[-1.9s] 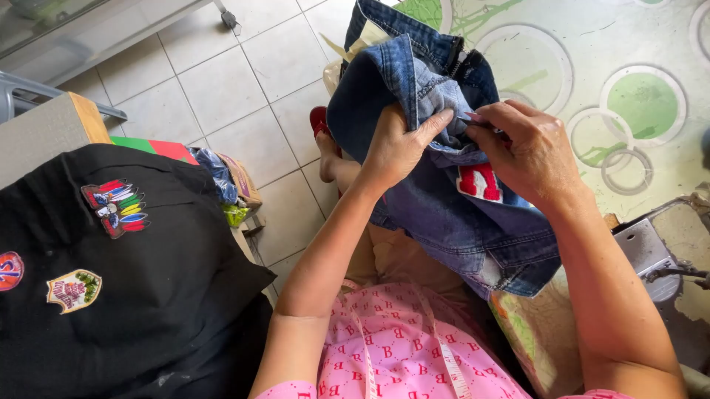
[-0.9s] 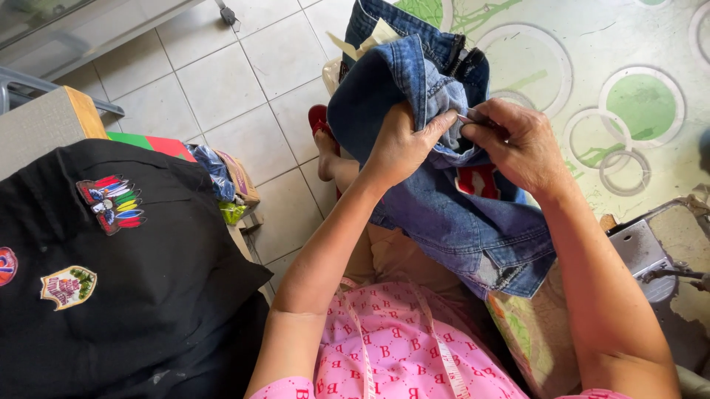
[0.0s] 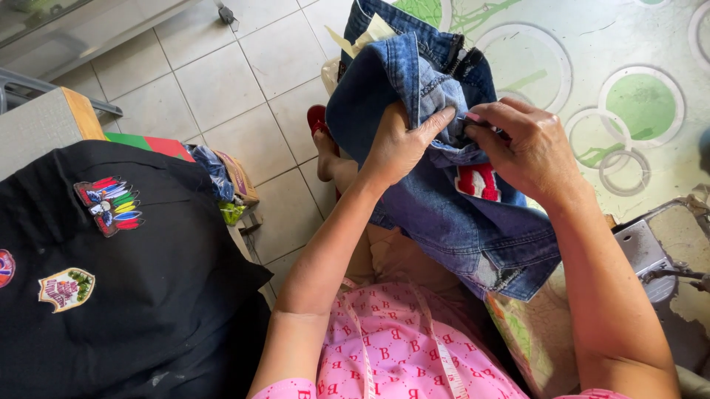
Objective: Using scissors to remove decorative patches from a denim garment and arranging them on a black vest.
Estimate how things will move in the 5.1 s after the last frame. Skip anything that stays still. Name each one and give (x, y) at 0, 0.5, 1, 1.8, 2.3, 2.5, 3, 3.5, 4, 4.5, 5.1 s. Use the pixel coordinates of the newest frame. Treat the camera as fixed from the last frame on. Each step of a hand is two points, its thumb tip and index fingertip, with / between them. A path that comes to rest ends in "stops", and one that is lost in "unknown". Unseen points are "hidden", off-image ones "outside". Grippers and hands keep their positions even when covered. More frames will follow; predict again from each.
red-handled thread snips: (484, 125) (479, 124) (481, 120) (483, 123) (477, 122) (481, 117) (479, 119) (481, 121) (482, 127) (537, 99) (508, 122)
left hand: (467, 108)/(449, 114) (464, 112)/(442, 120) (463, 109)/(447, 109) (465, 107)/(449, 107) (466, 112)/(446, 117) (466, 107)/(448, 111) (468, 108)/(447, 109) (467, 105)/(441, 107) (451, 97)/(435, 106) (445, 82)/(465, 80) (436, 114)/(440, 95)
right hand: (470, 124)/(470, 118) (466, 126)/(468, 117) (470, 121)/(471, 112) (468, 121)/(466, 113) (464, 121)/(466, 116) (470, 119)/(473, 113) (468, 119)/(470, 112) (465, 121)/(465, 113) (449, 161)/(468, 115) (489, 117)/(519, 104) (463, 124)/(462, 115)

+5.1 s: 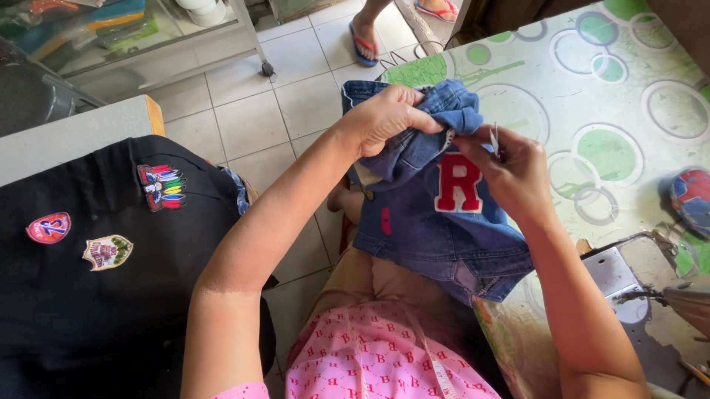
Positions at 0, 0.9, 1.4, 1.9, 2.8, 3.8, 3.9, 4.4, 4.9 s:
blue denim garment with red R: (433, 194) (424, 199) (423, 195) (396, 152) (414, 165) (410, 174) (415, 175) (406, 164) (407, 170)
red-handled thread snips: (495, 144) (476, 151) (468, 146) (474, 49) (514, 119) (468, 128) (463, 131) (460, 145) (460, 141)
white shield patch with black lettering: hidden hidden hidden hidden (466, 128) (436, 151) (433, 153) (427, 149) (436, 163)
left hand: (440, 134)/(444, 122) (457, 114)/(453, 98) (456, 113)/(439, 77) unknown
right hand: (461, 143)/(460, 138) (459, 148)/(466, 162) (446, 148)/(439, 167) (426, 77)/(445, 79) (477, 127)/(489, 117) (443, 128)/(455, 150) (439, 136)/(452, 155) (443, 140)/(457, 163) (436, 145)/(448, 159)

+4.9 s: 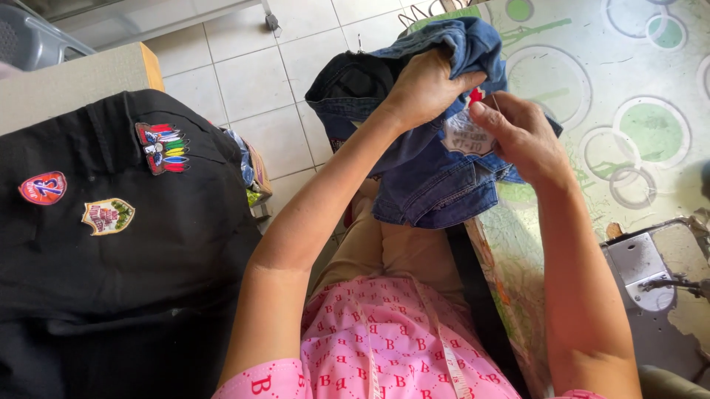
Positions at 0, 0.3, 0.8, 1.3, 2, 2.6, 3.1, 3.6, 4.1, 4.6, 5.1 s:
blue denim garment with red R: (427, 139) (433, 140) (439, 130) (474, 166) (251, 180) stops
red-handled thread snips: (497, 107) (483, 114) (584, 83) (635, 79) hidden hidden hidden hidden hidden (551, 91) (551, 91)
white shield patch with black lettering: (467, 132) (457, 126) (532, 96) (570, 94) (411, 60) (310, 113) (203, 131) (93, 240) (104, 314) (107, 317) (113, 316)
left hand: (486, 74)/(469, 71) (486, 56)/(475, 66) (481, 34)/(479, 30) (536, 32)/outside (399, 69)/(405, 64) (298, 115)/(302, 118) (170, 142)/(169, 148) (26, 230)/(15, 242) (65, 254)/outside (32, 268)/outside (34, 263)/outside
right hand: (471, 111)/(480, 127) (470, 103)/(488, 133) (549, 73)/(548, 94) (598, 65)/(598, 80) (556, 55)/(562, 32) (410, 104)/(393, 107) (222, 120)/(218, 111) (99, 232)/(100, 227) (108, 304)/(74, 294) (111, 308)/(95, 293) (119, 307)/(97, 291)

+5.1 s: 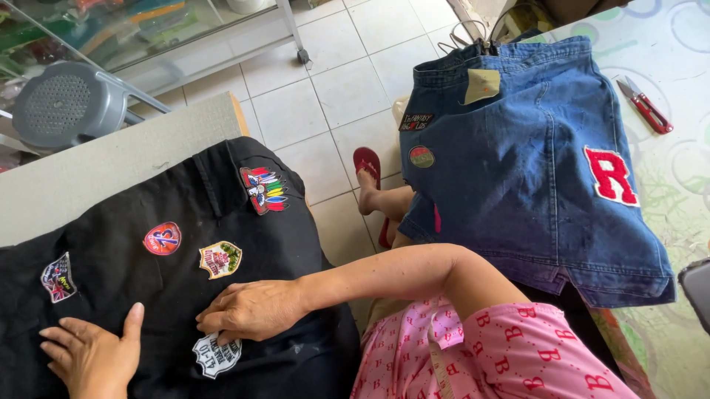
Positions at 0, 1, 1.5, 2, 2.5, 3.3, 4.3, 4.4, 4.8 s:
white shield patch with black lettering: (217, 354) (234, 382) (232, 200) (250, 158) (220, 135) (161, 187) (191, 165) (181, 176) (189, 192)
black vest with patches: (183, 290) (208, 318) (217, 313) (214, 314) (220, 312) (228, 312) (216, 327) (217, 326) (220, 321)
left hand: (135, 304)/(57, 324) (45, 270)/outside (30, 261)/(3, 270) (49, 238)/(32, 245) (98, 228)/(83, 224) (132, 208)/(108, 207) (140, 214)/(132, 227) (150, 213)/(134, 226) (152, 212)/(147, 212)
right hand: (222, 344)/(201, 329) (238, 369)/(209, 361) (243, 199)/(243, 195) (257, 158)/(256, 150) (229, 132)/(233, 128) (165, 182)/(170, 184) (200, 160)/(201, 158) (191, 170)/(186, 167) (191, 185)/(195, 181)

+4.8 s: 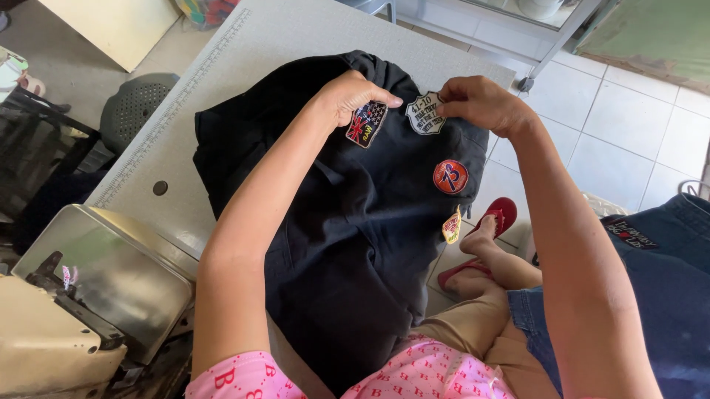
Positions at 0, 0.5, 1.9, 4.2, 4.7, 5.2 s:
white shield patch with black lettering: (427, 113) (434, 102) (430, 106) (412, 105) (423, 111) (424, 112)
black vest with patches: (344, 216) (348, 212) (348, 216) (351, 177) (332, 205) (338, 211)
left hand: (402, 104)/(390, 100) (396, 95)/(384, 87) (428, 108)/(407, 101) (409, 102)/(390, 98) (417, 113)/(407, 107) (418, 112)/(410, 112)
right hand: (437, 111)/(438, 110) (451, 94)/(455, 93) (456, 99)/(449, 85) outside unknown

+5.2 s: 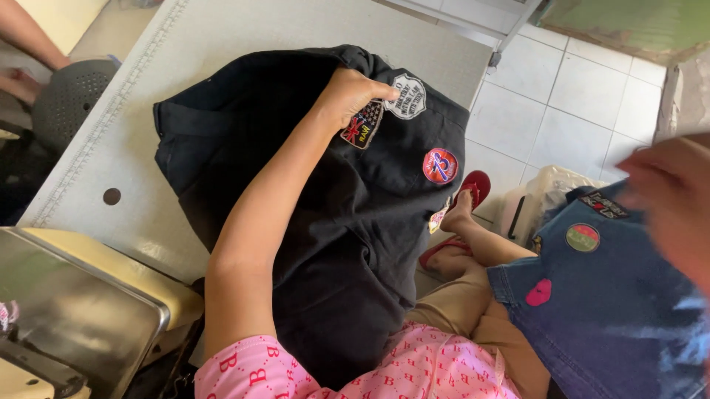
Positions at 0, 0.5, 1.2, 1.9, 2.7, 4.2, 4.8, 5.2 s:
white shield patch with black lettering: (405, 96) (409, 98) (407, 102) (412, 101) (414, 100) (425, 92) (407, 87) (368, 40)
black vest with patches: (322, 205) (331, 206) (332, 208) (332, 206) (332, 207) (328, 194) (323, 187) (324, 168)
left hand: (399, 96)/(390, 97) (404, 97)/(390, 99) (404, 98)/(390, 97) (402, 110)/(389, 103) (408, 103)/(391, 101) (332, 29)/(311, 36) (307, 21)/(291, 20) (248, 10)/(245, 27)
right hand: (599, 147)/(578, 145) (446, 80)/(422, 82) (435, 84)/(422, 95) (426, 88)/(414, 88) (416, 96)/(415, 90) (438, 76)/(438, 76) (474, 135)/(479, 139) (459, 57)/(462, 47)

